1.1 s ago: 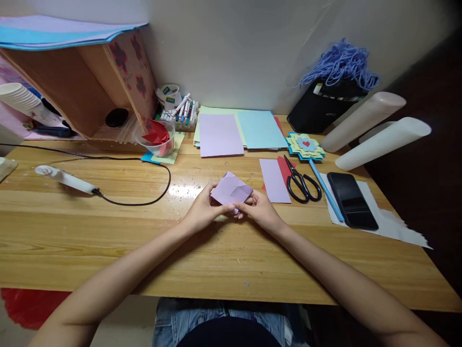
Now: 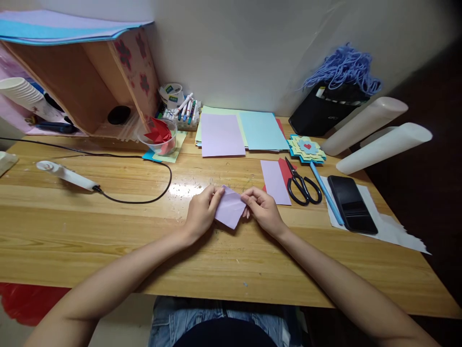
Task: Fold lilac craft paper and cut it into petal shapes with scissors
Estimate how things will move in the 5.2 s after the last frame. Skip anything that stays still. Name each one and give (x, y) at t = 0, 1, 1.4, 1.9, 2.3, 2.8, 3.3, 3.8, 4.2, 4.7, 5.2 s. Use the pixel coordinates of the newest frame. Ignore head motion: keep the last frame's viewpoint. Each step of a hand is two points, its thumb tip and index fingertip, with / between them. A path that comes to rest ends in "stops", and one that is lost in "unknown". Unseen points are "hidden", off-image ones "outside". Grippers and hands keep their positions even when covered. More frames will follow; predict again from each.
creased lilac paper square: (230, 208) (232, 207) (231, 217) (224, 190) (227, 190) (229, 177) (231, 188) (229, 188) (231, 189) stops
left hand: (222, 190)/(218, 202) (224, 195)/(224, 202) (232, 199)/(229, 204) (227, 165)/(223, 173) (227, 168)/(220, 180) (228, 166)/(224, 175) (231, 173)/(224, 184) (230, 169)/(229, 179) (230, 173)/(230, 182) (228, 178)/(226, 180) (227, 177)/(227, 179)
right hand: (242, 196)/(243, 201) (233, 208)/(229, 206) (231, 207)/(232, 211) (225, 177)/(230, 187) (225, 180)/(227, 186) (233, 172)/(229, 175) (234, 172)/(233, 172) (237, 177)/(229, 175) (232, 176)/(232, 176) stops

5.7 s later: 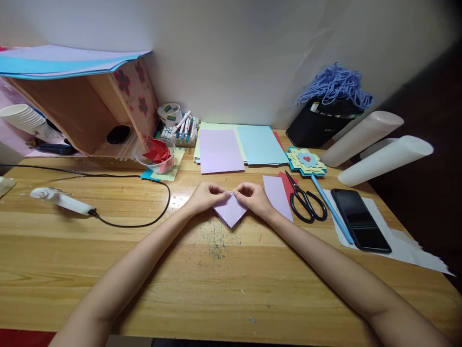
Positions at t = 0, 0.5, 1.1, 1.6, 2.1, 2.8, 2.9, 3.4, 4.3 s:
creased lilac paper square: (231, 211) (236, 215) (234, 214) (236, 215) (237, 217) (236, 216) (235, 216) (233, 215) (226, 200)
left hand: (229, 195)/(228, 199) (235, 197)/(232, 204) (231, 196)/(232, 201) (231, 199)/(233, 205) (234, 199)/(232, 204) (230, 198)/(231, 204) (234, 200)/(231, 204) (235, 200)/(229, 204) (221, 181)/(222, 185)

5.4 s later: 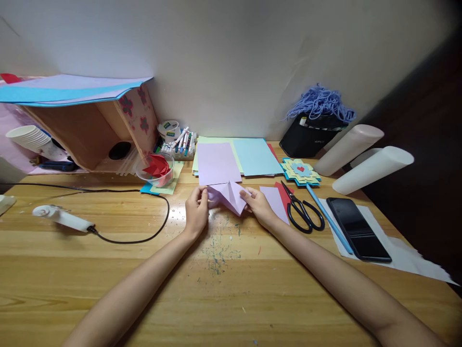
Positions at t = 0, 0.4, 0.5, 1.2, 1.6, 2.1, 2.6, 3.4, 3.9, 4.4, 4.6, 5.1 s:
creased lilac paper square: (228, 197) (223, 195) (223, 198) (227, 205) (225, 203) (222, 209) (227, 194) (224, 205) (232, 199) (234, 206) (233, 206) (231, 202)
left hand: (207, 191)/(211, 192) (200, 189)/(204, 187) (202, 191)/(206, 188) (213, 197)/(219, 200) (210, 193)/(217, 196) (208, 195)/(213, 202) (206, 191)/(214, 186) (221, 197)/(212, 174) (232, 210)/(233, 190) (231, 207)/(238, 201) (230, 205)/(237, 201) (224, 203)/(229, 193)
right hand: (240, 191)/(243, 200) (233, 204)/(239, 185) (233, 204)/(237, 191) (243, 190)/(240, 188) (239, 196)/(234, 196) (241, 191)/(234, 194) (246, 188)/(242, 182) (232, 209)/(225, 202) (237, 207)/(230, 192) (235, 210)/(230, 202) (234, 207)/(232, 199) (237, 206)/(235, 198)

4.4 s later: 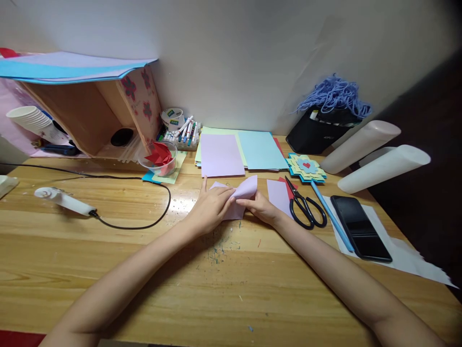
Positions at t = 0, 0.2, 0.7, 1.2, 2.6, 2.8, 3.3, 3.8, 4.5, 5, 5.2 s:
creased lilac paper square: (236, 198) (235, 198) (233, 194) (234, 197) (221, 201) (222, 200) (231, 189) (229, 204) (225, 216) (220, 216) (220, 219)
left hand: (234, 198)/(241, 193) (232, 197)/(240, 193) (227, 194)/(232, 185) (230, 198)/(235, 186) (211, 181)/(212, 185) (212, 180)/(217, 172) (216, 185)/(226, 182) (224, 195)/(229, 190) (223, 195)/(227, 197) (225, 198)/(227, 200) (230, 207)/(226, 204)
right hand: (237, 202)/(233, 194) (236, 199)/(235, 191) (239, 198)/(238, 190) (239, 202)/(238, 202) (231, 210)/(240, 198) (237, 204)/(234, 202) (239, 197)/(240, 188) (242, 192)/(244, 192) (233, 204)/(231, 198) (232, 205)/(232, 205) (232, 206)/(233, 208)

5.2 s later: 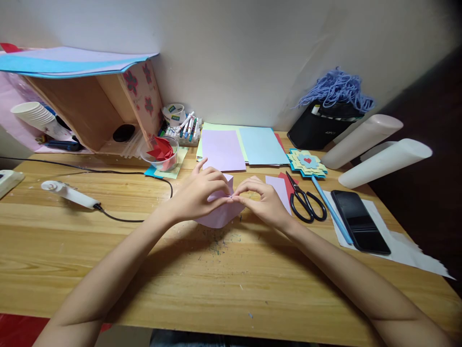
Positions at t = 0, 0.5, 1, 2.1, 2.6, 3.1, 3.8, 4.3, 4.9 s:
creased lilac paper square: (221, 211) (227, 219) (223, 223) (224, 208) (236, 199) (232, 191) (229, 191) (223, 175) (218, 177)
left hand: (231, 200)/(227, 197) (229, 200)/(228, 201) (233, 203)/(230, 204) (227, 200)/(229, 202) (231, 198)/(229, 198) (228, 191)/(232, 191) (233, 193)/(235, 189) (210, 164)/(212, 167) (217, 170)/(221, 165)
right hand: (233, 198)/(234, 200) (236, 199)/(235, 201) (237, 200)/(238, 201) (238, 190)/(234, 182) (244, 188)/(241, 182) (244, 191)/(242, 183) (244, 191)/(239, 191) (251, 176)/(251, 177) (242, 186)/(240, 186)

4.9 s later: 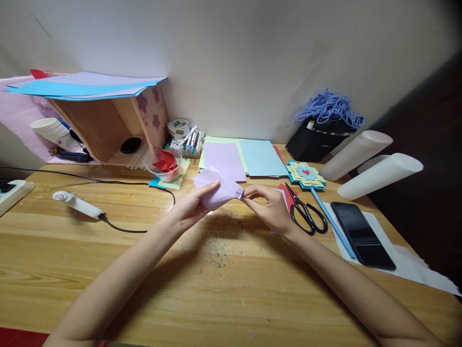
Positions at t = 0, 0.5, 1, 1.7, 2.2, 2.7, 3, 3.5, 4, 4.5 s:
creased lilac paper square: (220, 189) (225, 194) (228, 176) (234, 190) (234, 189) (235, 193) (232, 195) (232, 186) (227, 187) (235, 190)
left hand: (220, 182)/(223, 178) (228, 192)/(229, 191) (235, 200)/(209, 162) (247, 215)/(235, 176) (239, 206)/(240, 182) (236, 207)/(240, 202) (233, 208)/(236, 212) (230, 202)/(238, 193) (230, 202)/(233, 186) (231, 205)/(237, 195)
right hand: (243, 198)/(241, 198) (242, 205)/(238, 207) (245, 205)/(248, 211) (243, 208)/(251, 214) (247, 204)/(249, 210) (246, 204)/(248, 211) (247, 205)/(245, 211) (248, 201)/(246, 202) stops

